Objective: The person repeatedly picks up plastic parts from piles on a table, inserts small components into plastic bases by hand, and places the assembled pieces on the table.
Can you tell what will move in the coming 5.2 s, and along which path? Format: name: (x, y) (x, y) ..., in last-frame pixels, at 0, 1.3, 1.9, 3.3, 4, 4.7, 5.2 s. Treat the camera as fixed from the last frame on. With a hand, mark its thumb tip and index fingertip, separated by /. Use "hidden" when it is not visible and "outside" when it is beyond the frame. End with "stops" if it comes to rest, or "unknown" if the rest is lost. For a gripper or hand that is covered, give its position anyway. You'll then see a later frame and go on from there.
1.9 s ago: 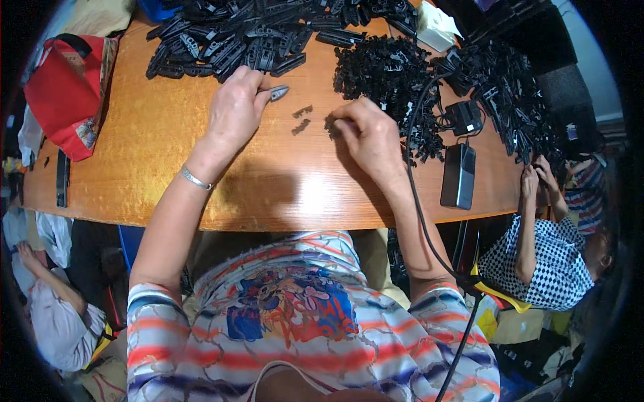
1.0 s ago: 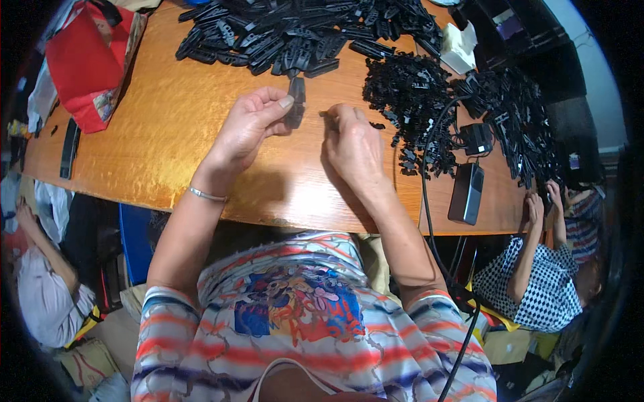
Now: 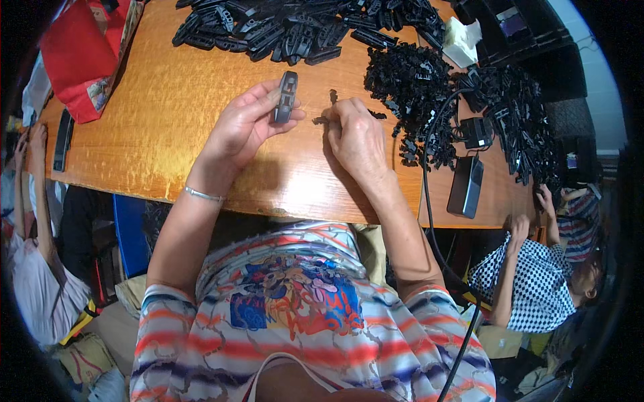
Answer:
black oblong plastic base: (286, 97) (284, 127) (257, 156) hidden hidden hidden hidden
black oblong plastic base: (323, 55) (323, 55) (323, 55) (324, 66) (319, 93) (308, 108) (297, 124)
small black plastic insert: (321, 121) (294, 126) hidden hidden hidden hidden hidden
small black plastic insert: (333, 96) (333, 96) (333, 96) (329, 116) (331, 98) (318, 110) hidden
left hand: (271, 90)/(285, 85) (286, 103)/(301, 117) (251, 160)/(254, 139) (313, 71)/(315, 60) (320, 107)/(326, 82) (310, 120)/(315, 100) (298, 136)/(302, 121)
right hand: (334, 124)/(335, 117) (310, 133)/(308, 128) (265, 165)/(277, 151) (332, 120)/(337, 117) (334, 111)/(341, 104) (326, 119)/(330, 118) (302, 135)/(314, 120)

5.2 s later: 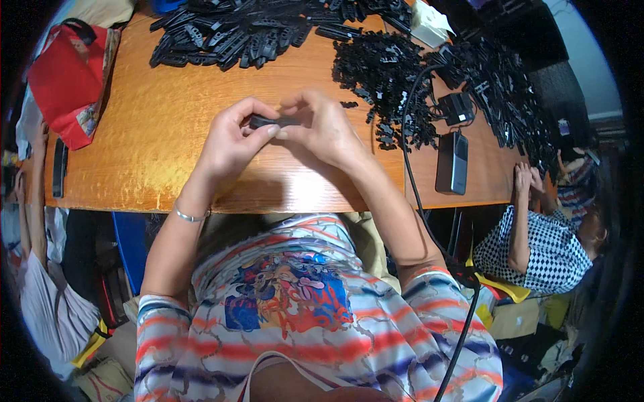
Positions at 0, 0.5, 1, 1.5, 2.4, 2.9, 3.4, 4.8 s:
black oblong plastic base: hidden hidden hidden (260, 65) (280, 92) (277, 110) (264, 105) hidden
small black plastic insert: hidden hidden (311, 128) (300, 132) (287, 98) (281, 107) (272, 104) hidden
left hand: (274, 133)/(276, 118) (153, 238)/(150, 221) (231, 79)/(227, 70) (256, 75)/(253, 60) (270, 104)/(274, 87) (265, 111)/(282, 93) (264, 115)/(268, 95) (133, 214)/(133, 207)
right hand: (278, 131)/(288, 116) (319, 132)/(323, 124) (321, 131)/(323, 127) (310, 136)/(309, 132) (292, 103)/(295, 98) (287, 109)/(291, 103) (281, 114)/(285, 108) (329, 117)/(330, 111)

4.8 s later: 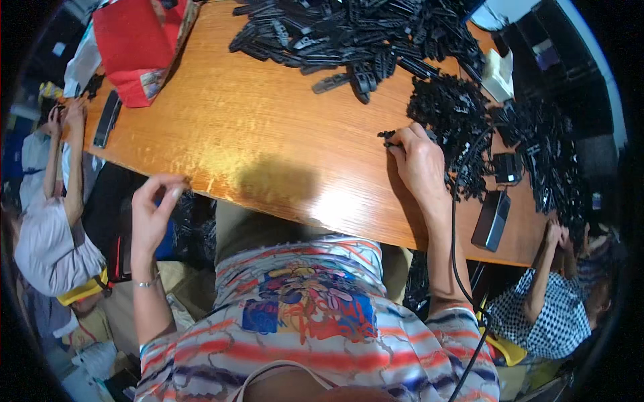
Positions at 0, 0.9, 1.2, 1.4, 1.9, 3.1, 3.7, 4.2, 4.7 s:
black oblong plastic base: (330, 82) (330, 103) (339, 116) (341, 118) (334, 131) (311, 137) hidden hidden hidden
black oblong plastic base: hidden hidden hidden hidden hidden hidden hidden (356, 82) (349, 106)
small black plastic insert: (387, 142) (352, 123) (354, 119) (354, 125) (344, 130) hidden hidden hidden hidden
small black plastic insert: hidden hidden hidden hidden hidden (386, 130) (377, 136) (366, 146) (364, 125)
left hand: (178, 190)/(179, 184) (326, 113)/(323, 94) (336, 127)/(334, 105) (327, 116)/(332, 110) (329, 134)/(344, 114) (316, 143)/(319, 124) (251, 140)/(257, 123) (344, 82)/(350, 70) (347, 117)/(353, 100)
right hand: (395, 149)/(397, 144) (352, 132)/(364, 126) (356, 128)/(365, 123) (354, 132)/(364, 126) (351, 138)/(354, 131) (309, 160)/(331, 154) (382, 137)/(384, 134) (366, 152)/(378, 148) (360, 127)/(375, 124)

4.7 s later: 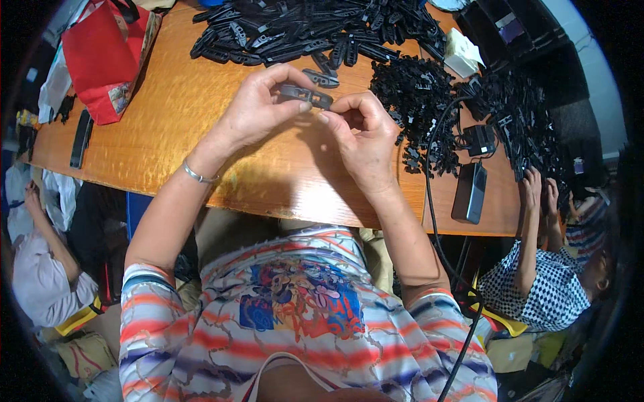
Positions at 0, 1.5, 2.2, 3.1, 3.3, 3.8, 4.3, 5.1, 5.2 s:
black oblong plastic base: (306, 95) (293, 118) (293, 123) (143, 213) hidden hidden hidden hidden hidden
black oblong plastic base: (321, 78) (321, 78) (321, 78) (321, 78) (321, 78) (321, 78) (324, 81) (324, 101) (324, 99)
small black plastic insert: (321, 112) (311, 103) (305, 129) hidden hidden hidden hidden hidden hidden
small black plastic insert: (380, 123) (380, 123) (380, 123) (383, 126) (373, 134) (346, 156) (330, 137) (340, 103) (334, 99)
left hand: (306, 106)/(310, 90) (292, 123)/(306, 108) (301, 132)/(304, 112) (149, 216)/(150, 204) (148, 232)/(146, 224) (187, 149)/(191, 142) (320, 86)/(320, 75) (312, 104)/(323, 101) (312, 103)/(322, 97)
right hand: (318, 115)/(334, 110) (317, 115)/(322, 112) (299, 140)/(312, 134) (381, 128)/(381, 120) (369, 126)/(370, 121) (348, 162)/(346, 149) (339, 144)/(341, 140) (343, 117)/(349, 113) (336, 112)/(342, 107)

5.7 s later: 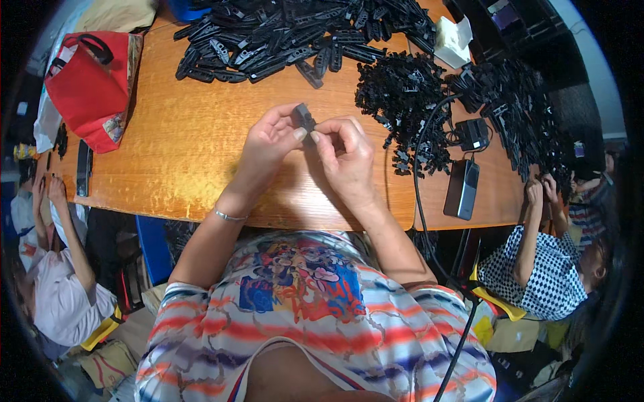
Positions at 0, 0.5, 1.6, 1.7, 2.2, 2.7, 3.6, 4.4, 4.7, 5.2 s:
black oblong plastic base: (304, 122) (297, 138) hidden hidden hidden hidden hidden hidden hidden hidden
black oblong plastic base: hidden hidden hidden hidden (236, 90) (252, 124) (243, 135) (242, 134) (249, 143) (243, 166)
small black plastic insert: hidden hidden hidden hidden (313, 121) (303, 118) (266, 130) (252, 131) hidden hidden
left hand: (303, 130)/(305, 109) (304, 149)/(305, 130) (171, 196)/(168, 188) (187, 143)/(184, 135) (236, 92)/(235, 83) (252, 129)/(250, 115) (247, 141)/(243, 128) (244, 133)/(240, 128) (243, 137)/(240, 140) (277, 75)/(263, 76)
right hand: (316, 134)/(321, 132) (301, 152)/(311, 140) (357, 130)/(357, 122) (354, 132)/(355, 123) (318, 129)/(324, 123) (312, 127)/(316, 122) (277, 138)/(277, 131) (256, 131)/(267, 126) (265, 146)/(276, 138) (302, 127)/(298, 125)

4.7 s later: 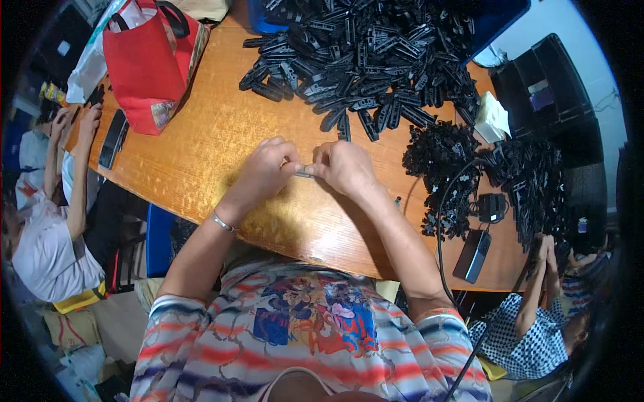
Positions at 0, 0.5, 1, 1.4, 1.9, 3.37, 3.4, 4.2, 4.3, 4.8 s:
black oblong plastic base: (304, 172) (295, 193) stops
black oblong plastic base: hidden (334, 102) (316, 146) (321, 153) (319, 160) (314, 179) stops
black oblong plastic base: (344, 127) (344, 127) (344, 127) (344, 127) (344, 127) (347, 134) (348, 134) (332, 139) (332, 139) (336, 147)
small black plastic insert: hidden (344, 169) (329, 170) (334, 160) hidden hidden hidden hidden hidden hidden
small black plastic insert: (399, 201) (399, 201) (399, 201) (399, 201) (399, 201) (394, 201) (392, 201) (350, 163) (349, 158) (344, 151)
left hand: (295, 163)/(291, 164) (339, 111)/(323, 107) (310, 151)/(312, 133) (309, 157)/(309, 145) (315, 164)/(316, 153) (344, 138)/(353, 130) (345, 138)/(353, 130) (327, 137)/(326, 128) (323, 143)/(323, 132) (334, 152)/(335, 141)
right hand: (312, 176)/(323, 171) (352, 168)/(349, 165) (338, 176)/(339, 171) (338, 166)/(343, 162) (327, 166)/(332, 163) (399, 198)/(398, 195) (399, 198)/(397, 195) (351, 171)/(360, 169) (351, 165)/(359, 163) (349, 152)/(353, 150)

